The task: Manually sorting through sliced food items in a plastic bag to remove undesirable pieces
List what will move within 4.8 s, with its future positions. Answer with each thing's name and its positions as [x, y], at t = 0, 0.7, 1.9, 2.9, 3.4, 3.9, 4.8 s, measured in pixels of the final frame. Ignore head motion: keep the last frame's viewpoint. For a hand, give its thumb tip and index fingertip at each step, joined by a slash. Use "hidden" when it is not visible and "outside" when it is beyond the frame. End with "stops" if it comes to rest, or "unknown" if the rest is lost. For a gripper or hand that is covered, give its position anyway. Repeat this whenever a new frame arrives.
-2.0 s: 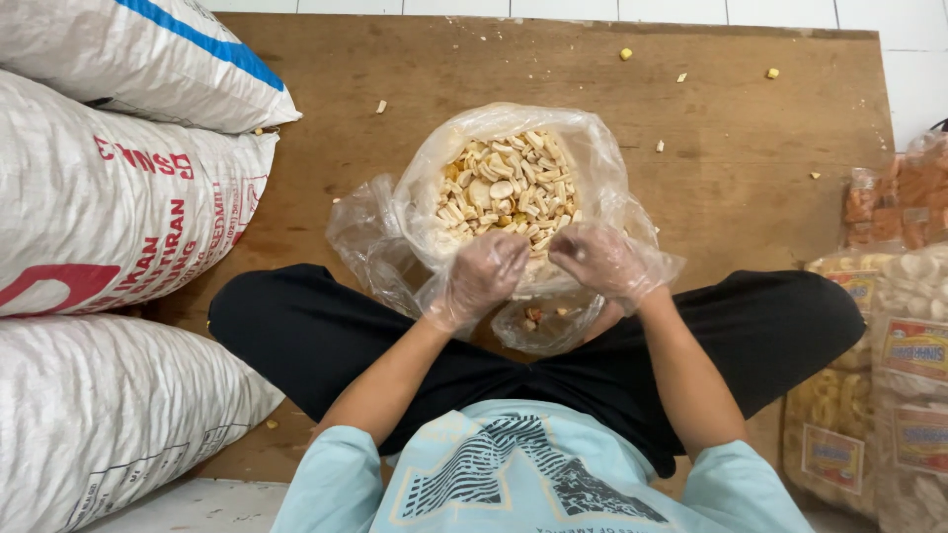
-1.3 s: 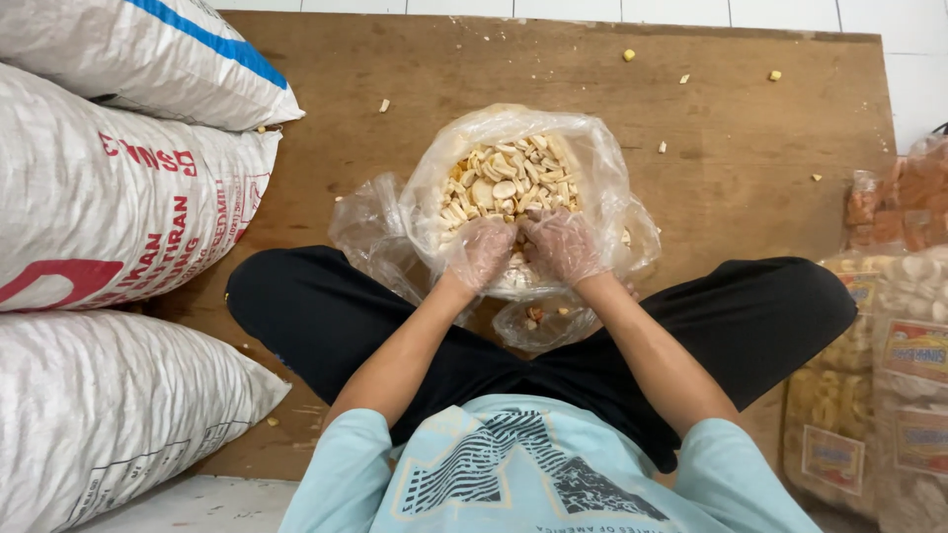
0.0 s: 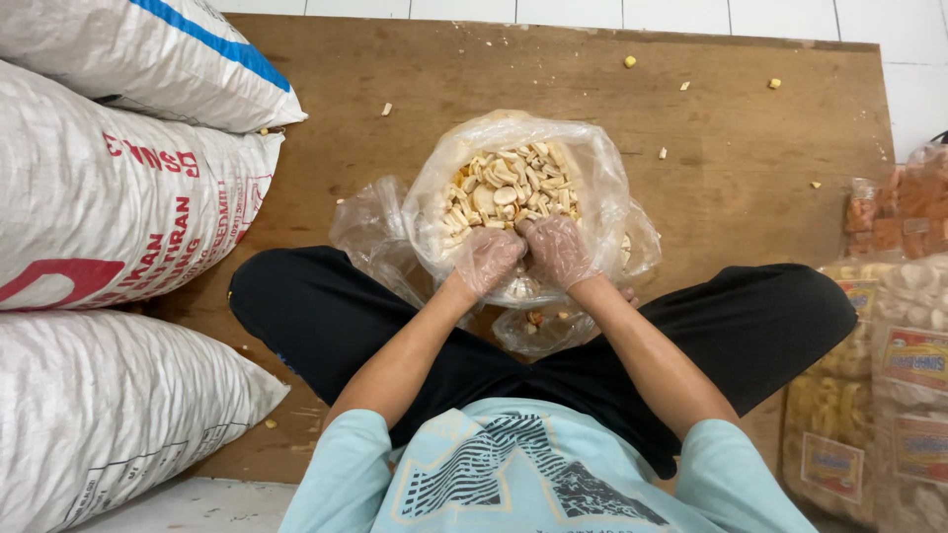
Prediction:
left hand: [521, 250]/[515, 260] [523, 246]/[517, 242] [509, 211]/[513, 191] [520, 230]/[520, 223] [504, 253]/[499, 263] stops
right hand: [523, 251]/[518, 231] [525, 245]/[521, 236] [537, 211]/[534, 204] [524, 227]/[517, 221] [516, 254]/[519, 244] [526, 258]/[523, 232] [523, 250]/[523, 245]

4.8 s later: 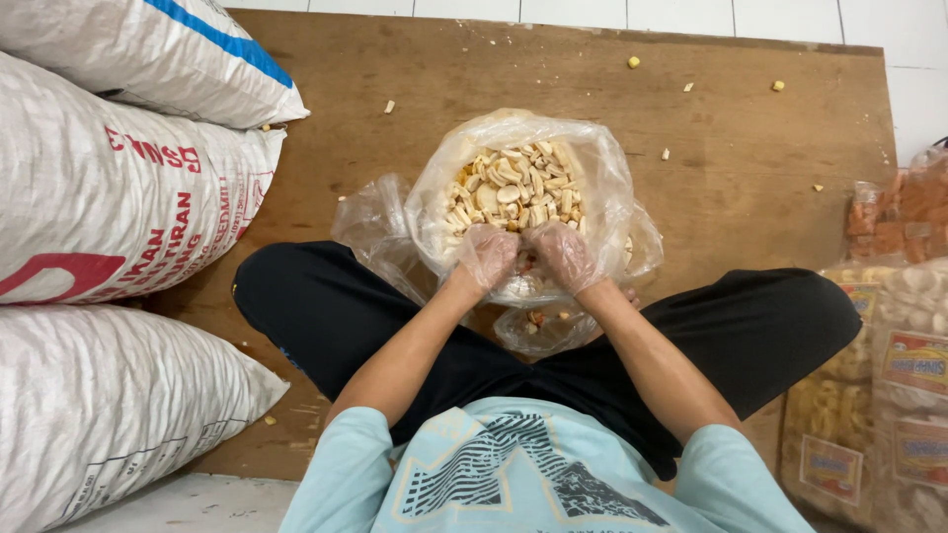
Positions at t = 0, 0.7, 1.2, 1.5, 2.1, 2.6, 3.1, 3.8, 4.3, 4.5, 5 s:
red-stained food slice: hidden hidden [519, 200] [540, 224] [576, 308] [574, 310] hidden hidden hidden hidden hidden
left hand: [511, 258]/[506, 267] [516, 252]/[516, 260] [516, 208]/[515, 192] [538, 225]/[538, 214] [560, 313]/[557, 314] [558, 310]/[549, 313] [540, 271]/[541, 263] [510, 259]/[506, 265] [515, 261]/[507, 265] [515, 259]/[507, 259] [515, 255]/[512, 259]
right hand: [526, 251]/[525, 246] [538, 230]/[531, 218] [556, 213]/[559, 205] [560, 229]/[560, 220] [581, 307]/[583, 300] [580, 310]/[587, 301] [566, 264]/[566, 256] [526, 257]/[528, 249] [531, 257]/[534, 256] [531, 263]/[535, 256] [536, 256]/[536, 253]

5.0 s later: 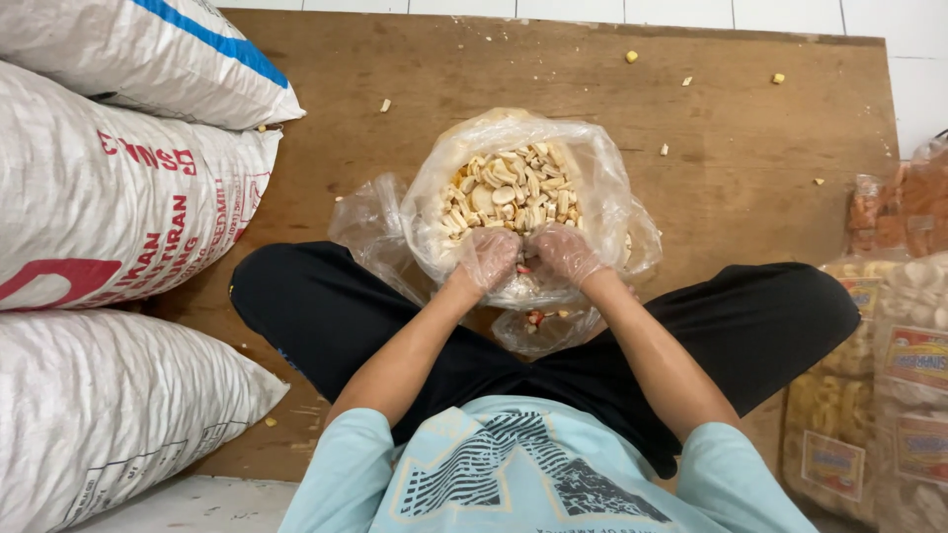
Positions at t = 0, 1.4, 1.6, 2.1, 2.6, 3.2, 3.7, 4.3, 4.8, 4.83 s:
left hand: [514, 256]/[511, 260] [511, 255]/[510, 255] [495, 259]/[499, 253] [497, 256]/[502, 251] [495, 254]/[501, 252] [504, 253]/[503, 252] [517, 262]/[501, 250] [520, 253]/[511, 248] [524, 226]/[530, 212] [526, 227]/[533, 212]
right hand: [535, 256]/[534, 253] [526, 263]/[517, 254] [529, 271]/[518, 260] [524, 267]/[514, 251] [520, 268]/[518, 257] [521, 257]/[519, 243] [523, 237]/[521, 224] [530, 233]/[525, 218] [527, 218]/[524, 204] [527, 216]/[524, 205]

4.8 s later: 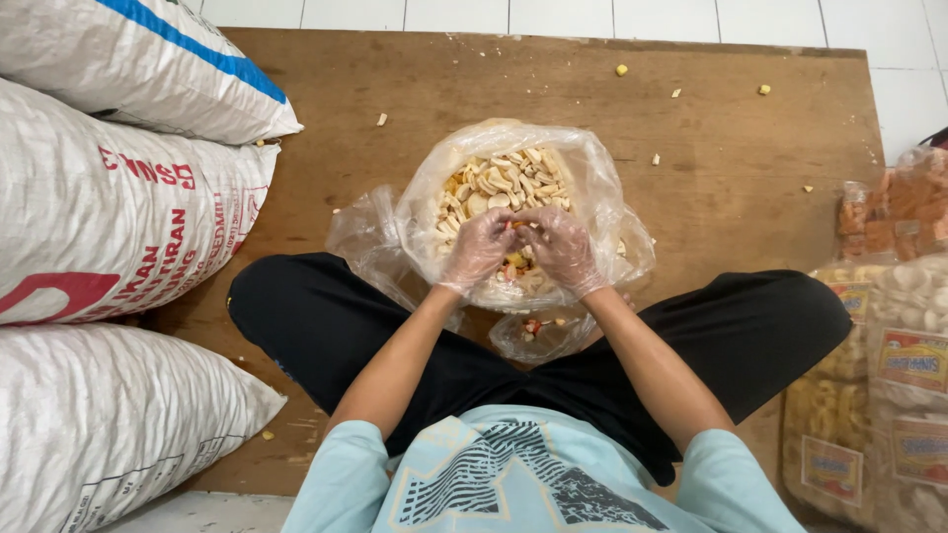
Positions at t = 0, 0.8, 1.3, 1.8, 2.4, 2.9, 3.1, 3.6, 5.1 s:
orange-stained food slice: [518, 225] [525, 217] [527, 235] [549, 305] hidden hidden hidden hidden hidden
left hand: [518, 237]/[525, 222] [501, 217]/[506, 200] [523, 238]/[532, 226] [530, 304]/[530, 302] [550, 311]/[538, 317] [546, 312]/[539, 314] [537, 285]/[532, 282] [508, 273]/[500, 269] [501, 234]/[503, 241]
right hand: [520, 226]/[517, 215] [522, 218]/[523, 208] [525, 246]/[527, 234] [549, 315]/[550, 303] [561, 325]/[560, 316] [555, 318]/[554, 313] [544, 292]/[543, 287] [517, 274]/[516, 259] [513, 244]/[511, 234]

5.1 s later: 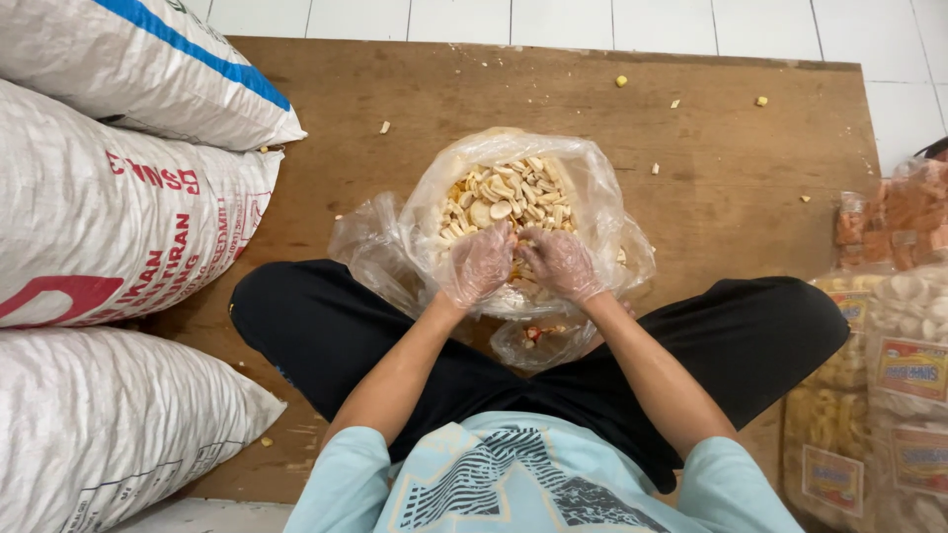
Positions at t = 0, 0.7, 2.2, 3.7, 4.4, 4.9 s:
red-stained food slice: [512, 228] [504, 224] [555, 295] hidden hidden hidden
left hand: [504, 241]/[506, 248] [507, 224]/[507, 213] [539, 290]/[554, 283] [519, 274]/[509, 271] stops
right hand: [515, 252]/[514, 242] [534, 227]/[532, 205] [555, 302]/[551, 293] [525, 278]/[524, 264] stops

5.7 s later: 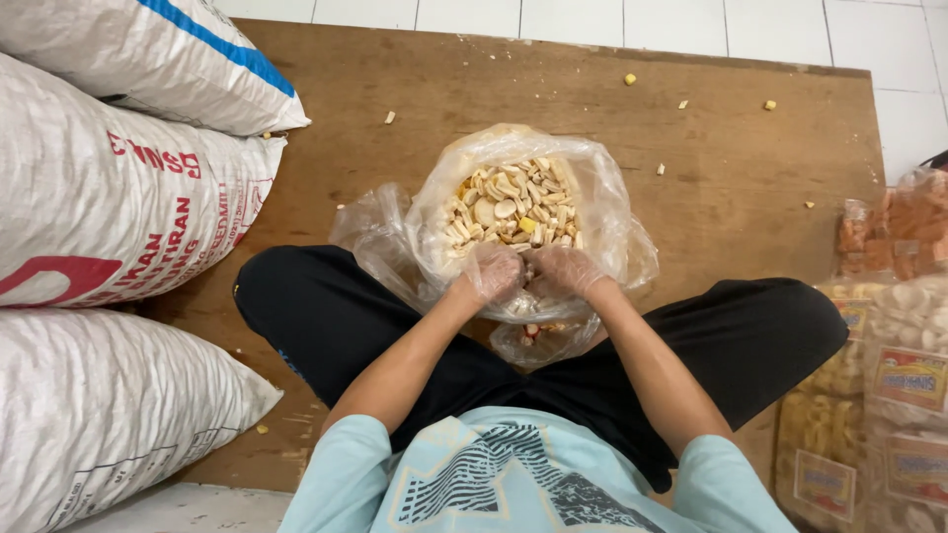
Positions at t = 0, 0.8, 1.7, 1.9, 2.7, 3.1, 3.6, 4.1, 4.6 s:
red-stained food slice: hidden hidden [521, 228] [513, 222] [530, 246] [539, 259] [557, 325] [558, 334] hidden
left hand: [525, 276]/[515, 280] [528, 300]/[508, 295] [522, 235]/[527, 223] [516, 223]/[522, 210] [527, 243]/[539, 232] [540, 264]/[541, 255] [548, 331]/[541, 323] [538, 324]/[543, 329] [528, 280]/[525, 274]
right hand: [528, 289]/[528, 270] [535, 303]/[532, 286] [531, 229]/[526, 210] [538, 223]/[534, 205] [526, 238]/[524, 230] [547, 255]/[550, 250] [562, 330]/[560, 322] [568, 339]/[565, 331] [546, 292]/[543, 284]

